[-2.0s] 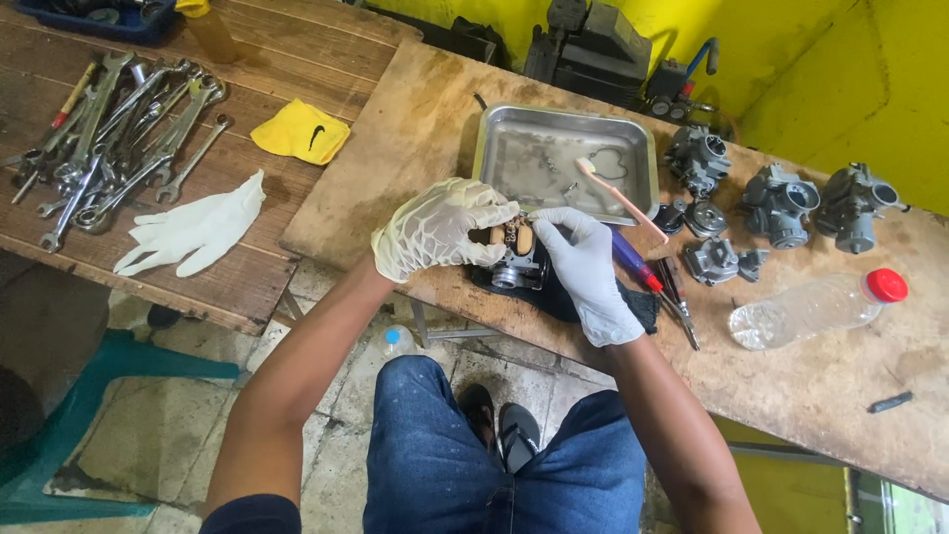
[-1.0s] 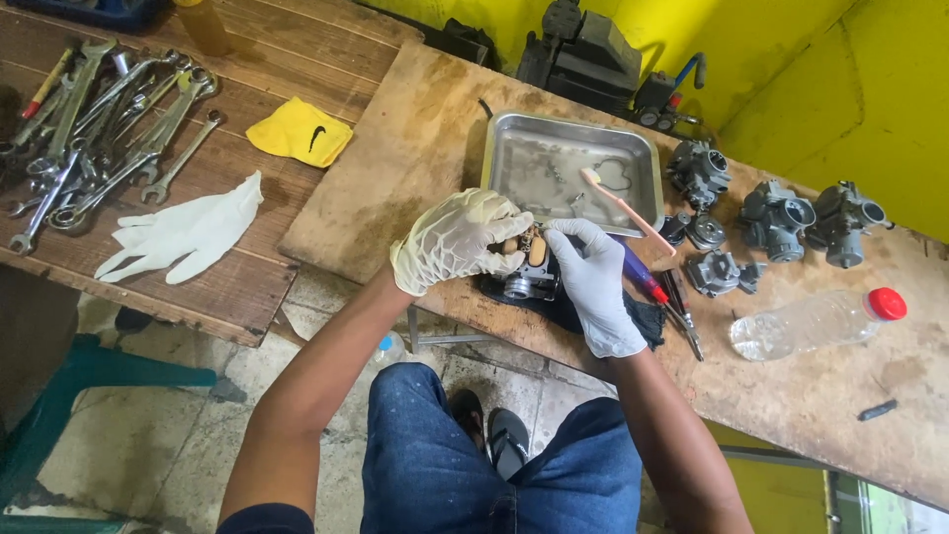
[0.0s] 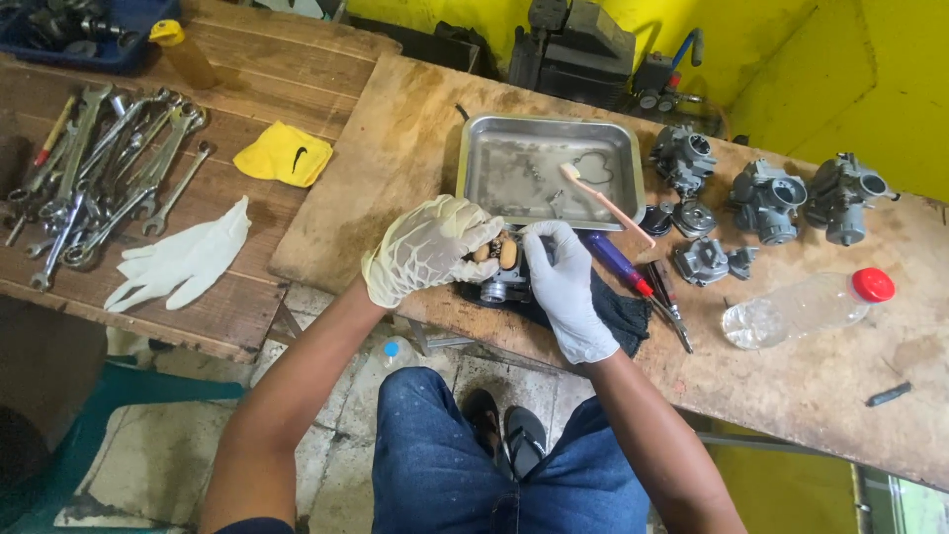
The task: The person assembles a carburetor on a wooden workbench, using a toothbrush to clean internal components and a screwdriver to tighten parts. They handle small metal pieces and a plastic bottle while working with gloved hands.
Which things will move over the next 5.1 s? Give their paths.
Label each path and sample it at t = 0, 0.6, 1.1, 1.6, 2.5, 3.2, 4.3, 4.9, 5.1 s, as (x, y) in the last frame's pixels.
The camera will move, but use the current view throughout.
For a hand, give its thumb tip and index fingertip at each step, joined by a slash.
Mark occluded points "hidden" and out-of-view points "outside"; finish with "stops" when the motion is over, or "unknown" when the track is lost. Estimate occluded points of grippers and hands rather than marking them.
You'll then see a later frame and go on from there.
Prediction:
tan carburetor float: (497, 252) (497, 252) (496, 247) (493, 244) (498, 289) (494, 313) (497, 312) (504, 308) (506, 313)
thin metal float pin: (516, 231) (512, 232) (509, 225) (506, 223) (515, 270) (516, 291) stops
left hand: (497, 259)/(489, 234) (497, 259)/(480, 239) (496, 256)/(482, 239) (492, 251)/(484, 234) (507, 291)/(501, 266) (498, 303)/(491, 290) (502, 301)/(488, 289) (502, 299)/(495, 294) (502, 305)/(497, 300)
right hand: (528, 234)/(527, 231) (522, 232)/(520, 230) (518, 229)/(517, 224) (514, 226)/(512, 223) (527, 274)/(522, 267) (523, 297)/(525, 296) stops

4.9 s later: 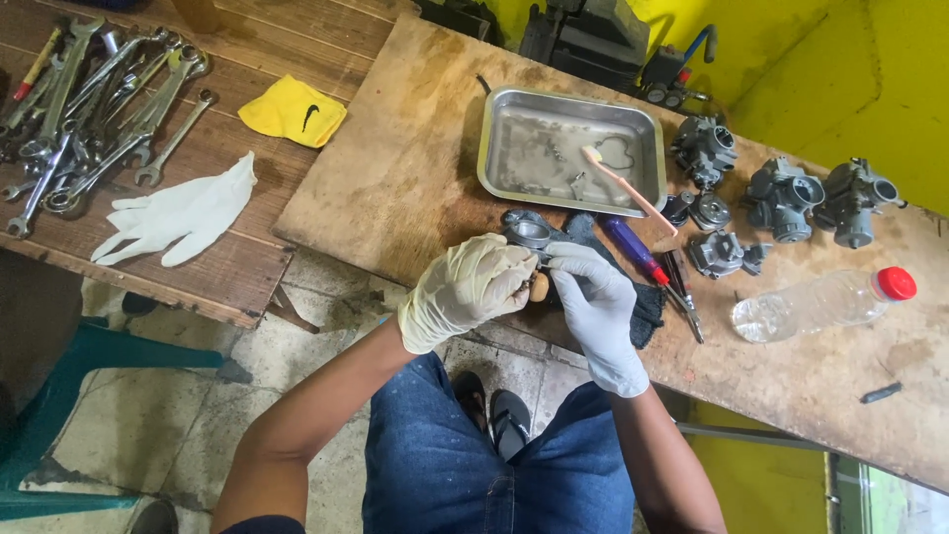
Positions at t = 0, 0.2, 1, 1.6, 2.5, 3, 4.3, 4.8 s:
tan carburetor float: (534, 285) (535, 290) (522, 242) (529, 231) (528, 227) (528, 225) (529, 227) (536, 224)
thin metal float pin: (543, 266) (542, 271) (549, 229) hidden hidden hidden (560, 222) (563, 227)
left hand: (533, 275)/(525, 270) (532, 281)/(527, 276) (523, 242)/(534, 209) (530, 233)/(540, 190) (514, 244)/(529, 186) (514, 235)/(524, 192) (520, 239)/(526, 199) (528, 235)/(536, 198)
right hand: (547, 268)/(548, 266) (548, 274)/(549, 272) (559, 234)/(558, 227) (547, 265)/(544, 262) (551, 259)/(546, 257) (550, 263)/(548, 262) (570, 219)/(569, 219) (571, 225)/(570, 225)

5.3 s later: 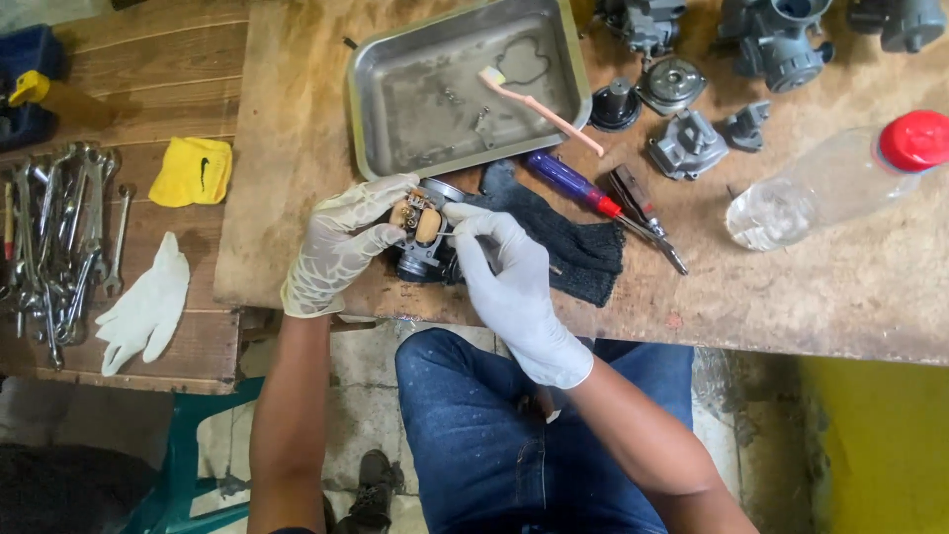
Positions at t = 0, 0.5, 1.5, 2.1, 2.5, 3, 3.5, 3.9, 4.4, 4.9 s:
open metal carburetor body: (426, 248) (444, 242) (455, 229) (460, 220) (454, 214) (453, 212) (451, 212) (446, 216) (452, 225) (452, 223)
tan carburetor float: (417, 221) (446, 213) (469, 202) (476, 193) (468, 186) stops
thin metal float pin: (446, 234) (483, 230) (462, 265) (455, 264) (447, 254) (442, 253) (442, 252) (441, 250) (496, 206) (496, 195)
left hand: (413, 230)/(411, 187) (447, 210)/(451, 179) (464, 187)/(482, 169) (471, 178)/(493, 165) (467, 169)/(488, 158) (466, 163)/(484, 157) stops
right hand: (458, 233)/(453, 230) (492, 232)/(488, 231) (471, 269)/(468, 265) (463, 268)/(462, 259) (459, 277)/(457, 260) (453, 261)/(451, 249) (454, 260)/(454, 247) (455, 257)/(453, 249) (502, 198)/(494, 196) (499, 190)/(493, 187)

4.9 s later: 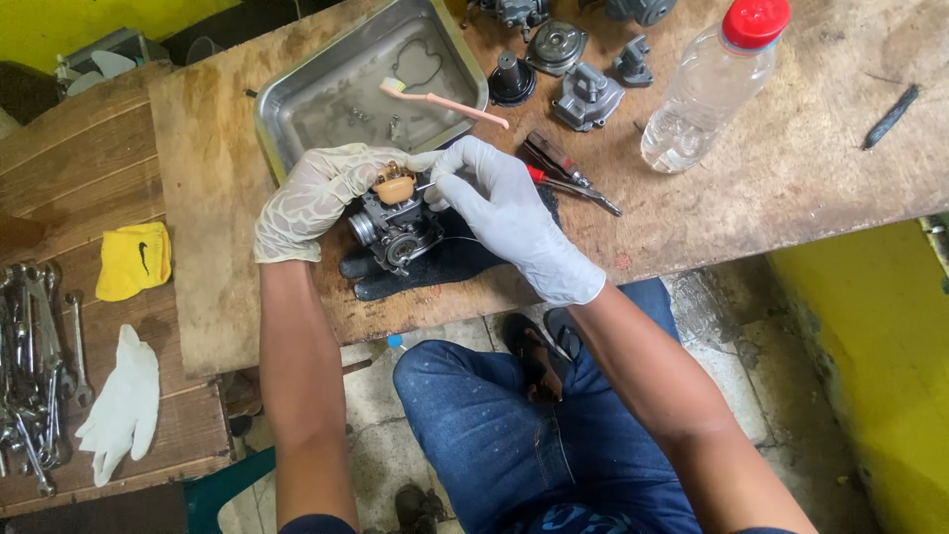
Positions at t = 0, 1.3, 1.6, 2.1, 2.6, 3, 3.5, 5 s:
open metal carburetor body: (394, 225) (399, 225) (398, 227) (399, 232) (399, 233) (398, 234) (402, 228) (411, 273)
tan carburetor float: (393, 185) (396, 186) (397, 187) (395, 191) (396, 189) (394, 191) (397, 186) (397, 253)
thin metal float pin: (424, 185) (428, 182) (428, 183) (424, 178) (421, 177) (418, 178) (442, 175) (427, 232)
left hand: (387, 168)/(406, 162) (385, 165)/(400, 159) (384, 166)/(402, 151) (385, 169)/(407, 163) (379, 164)/(400, 157) (377, 162)/(398, 160) (382, 160)/(404, 156) (396, 263)/(380, 224)
right hand: (425, 180)/(420, 179) (436, 177)/(429, 178) (436, 178)/(430, 177) (436, 175)/(428, 174) (433, 172)/(427, 169) (432, 171)/(427, 171) (457, 174)/(450, 168) (436, 231)/(438, 229)

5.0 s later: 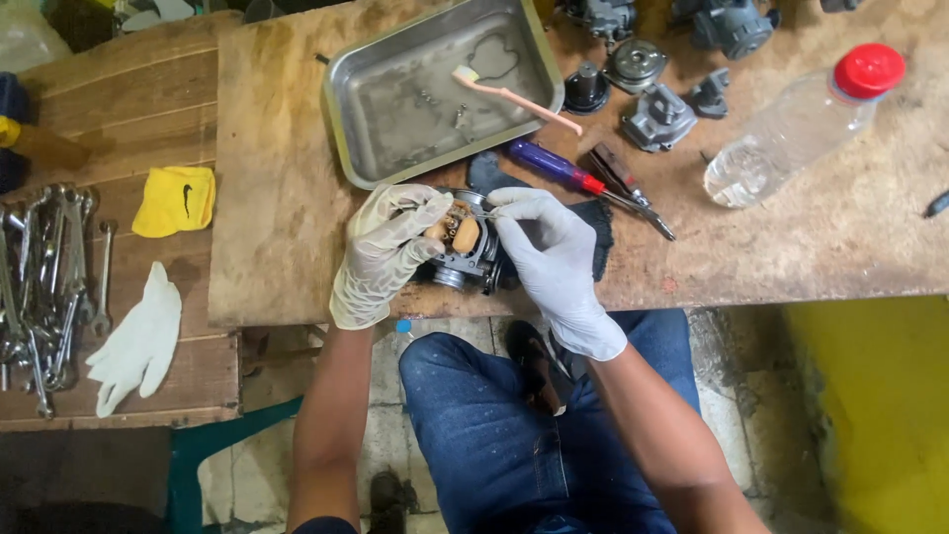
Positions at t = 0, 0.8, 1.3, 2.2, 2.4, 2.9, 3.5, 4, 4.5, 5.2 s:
open metal carburetor body: (464, 254) (457, 263) (458, 262) (447, 267) (445, 267) (447, 266) stops
left hand: (452, 240)/(443, 200) (454, 255)/(441, 212) (460, 252)/(441, 215) (450, 257)/(434, 212) (448, 257)/(434, 207) (461, 256)/(442, 198) (471, 259)/(451, 201) (474, 262)/(456, 204) (473, 272)/(454, 205) (476, 273)/(458, 204)
right hand: (493, 217)/(497, 215) (488, 218)/(493, 213) (490, 214)/(493, 210) (489, 211)/(489, 206) (487, 207)/(487, 202) (484, 210)/(483, 204) stops

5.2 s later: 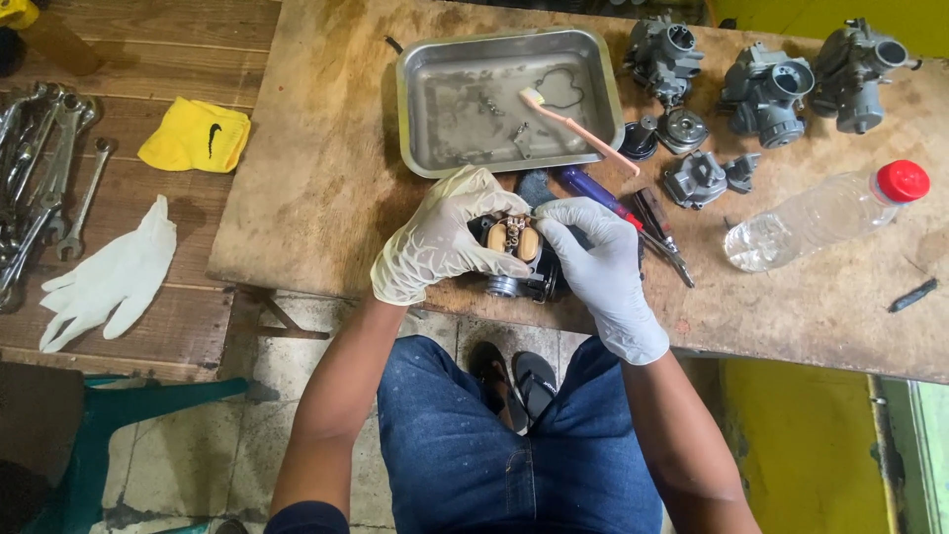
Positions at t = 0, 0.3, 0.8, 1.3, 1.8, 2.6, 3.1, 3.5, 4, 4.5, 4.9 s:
blue and red screwdriver: (633, 223) (633, 223) (633, 223) (633, 223) (633, 223) (633, 223) (633, 223) (627, 215) (627, 220) (636, 207) (617, 179)
left hand: (532, 276)/(530, 208) (531, 268)/(528, 210) (532, 222)/(526, 210) (537, 204)/(515, 213) (528, 275)/(526, 206) stops
right hand: (537, 223)/(536, 215) (541, 225)/(535, 215) (542, 226)/(539, 209) (522, 264)/(537, 213) (525, 263)/(540, 209) (545, 247)/(542, 214) (632, 238)/(635, 215) (637, 241)/(642, 232) (641, 236)/(636, 223) (641, 208)/(678, 174) (607, 166)/(604, 160)

